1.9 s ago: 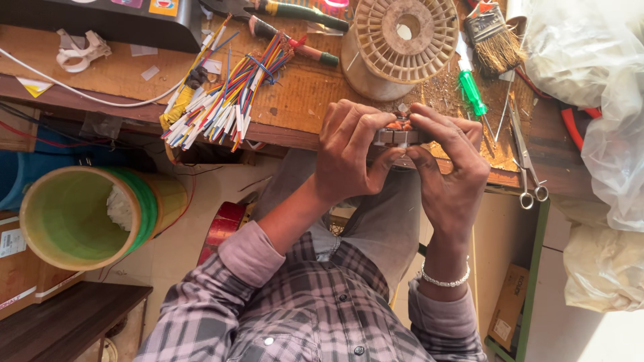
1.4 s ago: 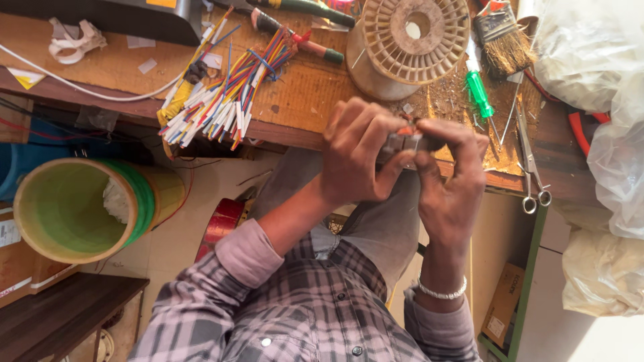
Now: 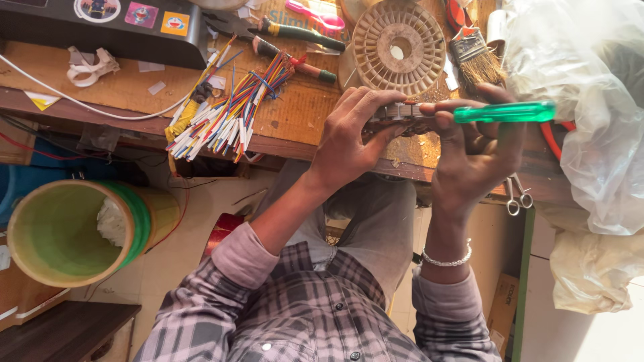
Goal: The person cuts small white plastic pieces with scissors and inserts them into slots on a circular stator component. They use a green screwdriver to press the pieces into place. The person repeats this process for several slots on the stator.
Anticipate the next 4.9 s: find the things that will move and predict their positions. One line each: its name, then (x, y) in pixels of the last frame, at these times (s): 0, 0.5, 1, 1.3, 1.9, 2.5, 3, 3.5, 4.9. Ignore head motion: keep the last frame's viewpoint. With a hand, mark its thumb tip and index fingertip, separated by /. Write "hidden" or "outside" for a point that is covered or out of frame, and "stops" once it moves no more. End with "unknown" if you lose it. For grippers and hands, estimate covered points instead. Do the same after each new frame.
circular stator with copper windings: (401, 118) (397, 120) (399, 124) (411, 134) (404, 127) (404, 128) (411, 128) (395, 131) (406, 133)
green screwdriver: (483, 115) (471, 129) (496, 132) (526, 132) (449, 115) stops
left hand: (401, 129)/(401, 94) (405, 129)/(408, 93) (404, 133)/(411, 95) (405, 143)/(419, 115) (396, 135)/(399, 100) (404, 141)/(420, 107) (410, 138)/(425, 103) (383, 136)/(389, 102) (403, 144)/(410, 112)
right hand: (437, 107)/(480, 91) (433, 119)/(462, 109) (450, 119)/(476, 114) (481, 130)/(502, 119) (433, 149)/(451, 133) (413, 143)/(418, 133) (421, 143)/(425, 137) (413, 146)/(419, 138) (403, 137)/(424, 139)

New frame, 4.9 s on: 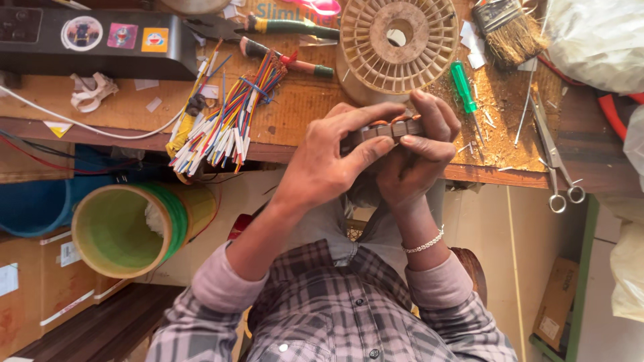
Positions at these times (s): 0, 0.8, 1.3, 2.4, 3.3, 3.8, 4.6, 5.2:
circular stator with copper windings: (388, 134) (399, 146) (392, 147) (409, 190) (445, 211) stops
steel scissors: (552, 159) (552, 159) (552, 159) (552, 159) (558, 183) (542, 155) (520, 155) (532, 224)
small white plastic piece: (469, 35) (469, 35) hidden (462, 141) (370, 255) (365, 237) (392, 268) (470, 234)
left hand: (386, 147)/(394, 107) (386, 156)/(386, 123) (380, 152)/(386, 119) (395, 176)/(411, 119) (365, 260)/(376, 248) (362, 238)/(370, 226) (384, 272)/(397, 262) (455, 232)/(457, 228)
right hand: (388, 137)/(414, 137) (480, 42)/(479, 32) (464, 32)/(474, 31) (464, 155)/(464, 150) (541, 218)/(544, 210) (564, 182)/(578, 168) (505, 193)/(544, 163) (456, 271)/(458, 238)

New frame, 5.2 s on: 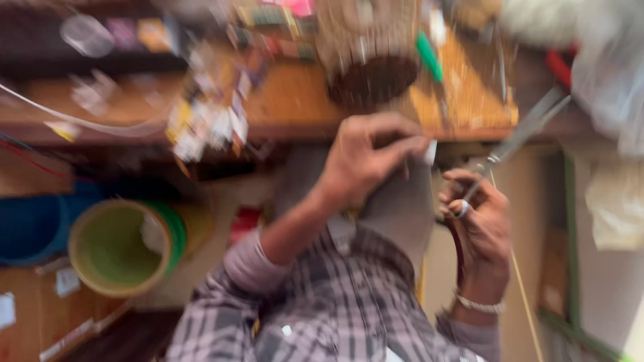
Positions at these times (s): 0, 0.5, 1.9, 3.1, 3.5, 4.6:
steel scissors: (498, 153) (415, 210) (412, 204) (416, 209) (410, 199) (516, 128)
small white plastic piece: (430, 152) (414, 165) (409, 165) (408, 158) (404, 161) (391, 169)
left hand: (415, 150)/(418, 150) (412, 158)/(416, 155) (404, 157)/(407, 158) (399, 158)/(402, 151) (400, 156)/(402, 156) (381, 170)/(387, 166)
right hand: (448, 211)/(448, 190) (406, 263)/(393, 230) (407, 264)/(395, 237) (407, 246)/(399, 217) (406, 261)/(392, 229) (524, 163)/(543, 153)

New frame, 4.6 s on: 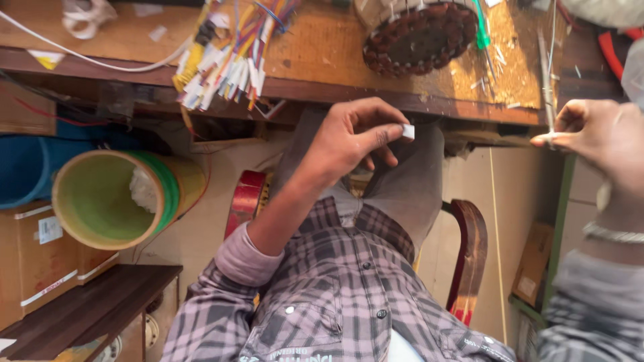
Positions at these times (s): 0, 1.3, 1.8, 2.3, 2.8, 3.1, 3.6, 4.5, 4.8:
steel scissors: (547, 99) (581, 55) stops
small white plastic piece: (408, 131) (417, 137) (426, 130) (433, 146) (403, 156) (396, 168) (396, 152) (409, 172) (413, 179)
left hand: (396, 130)/(402, 125) (411, 135)/(412, 135) (418, 140)/(417, 126) (427, 147)/(437, 136) (396, 159)/(397, 153) (390, 168)/(392, 165) (390, 153)/(384, 153) (399, 164)/(392, 153) (407, 191)/(413, 173)
right hand: (537, 141)/(561, 132) (420, 136)/(428, 130) (433, 126)/(434, 126) (435, 140)/(440, 135) (406, 158)/(415, 156) (400, 173)/(408, 172) (395, 160)/(403, 147) (389, 153)/(388, 150) (424, 173)/(419, 167)

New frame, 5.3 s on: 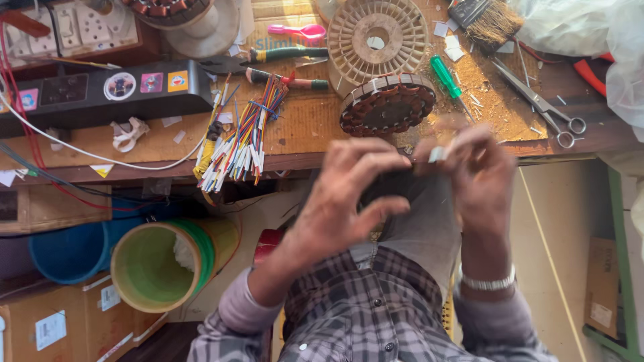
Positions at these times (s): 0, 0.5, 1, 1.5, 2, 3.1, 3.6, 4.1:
circular stator with copper windings: (387, 106) (398, 133) (394, 133) (378, 133) (377, 135) (386, 128) stops
small white plastic piece: (437, 154) (424, 115) (423, 128) (403, 138) (397, 135) (397, 133) (400, 133) hidden
left hand: (404, 208)/(399, 165) (402, 136)/(400, 97) (391, 142)/(398, 106) (397, 146)/(392, 97) (398, 144)/(401, 114) (393, 139)/(389, 117) (397, 139)/(389, 118) (399, 137)/(384, 119)
right hand: (447, 157)/(451, 152) (431, 115)/(437, 113) (431, 121)/(435, 121) (412, 137)/(411, 132) (409, 134)/(408, 134) (406, 136)/(406, 134) (410, 137)/(402, 133) (410, 134)/(398, 130)

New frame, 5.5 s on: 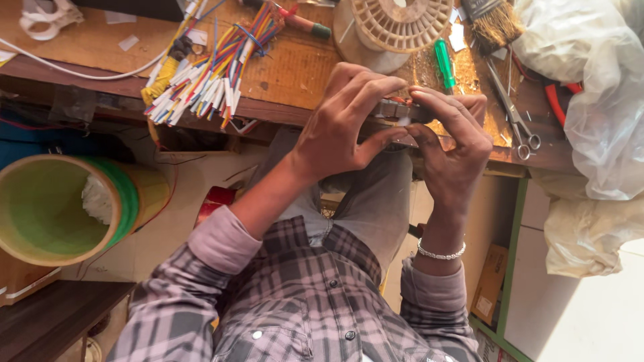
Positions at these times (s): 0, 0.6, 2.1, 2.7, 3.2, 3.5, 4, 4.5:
circular stator with copper windings: (399, 112) (401, 120) (420, 84) (415, 87) (415, 88) (414, 88) (412, 101) (405, 88)
green screwdriver: (445, 67) (445, 67) (441, 74) (505, 83) (485, 123) (485, 109) (536, 103) (497, 98)
left hand: (399, 131)/(399, 82) (405, 132)/(394, 101) (401, 98)/(413, 60) (398, 99)/(414, 64) (408, 103)/(415, 65) (408, 103)/(419, 61) (399, 110)/(415, 74) (402, 104)/(421, 67)
right hand: (397, 128)/(417, 94) (396, 134)/(415, 103) (444, 89)/(460, 56) (453, 75)/(497, 46) (442, 96)/(469, 101) (434, 94)/(459, 84) (499, 89)/(522, 82) (446, 86)/(469, 79)

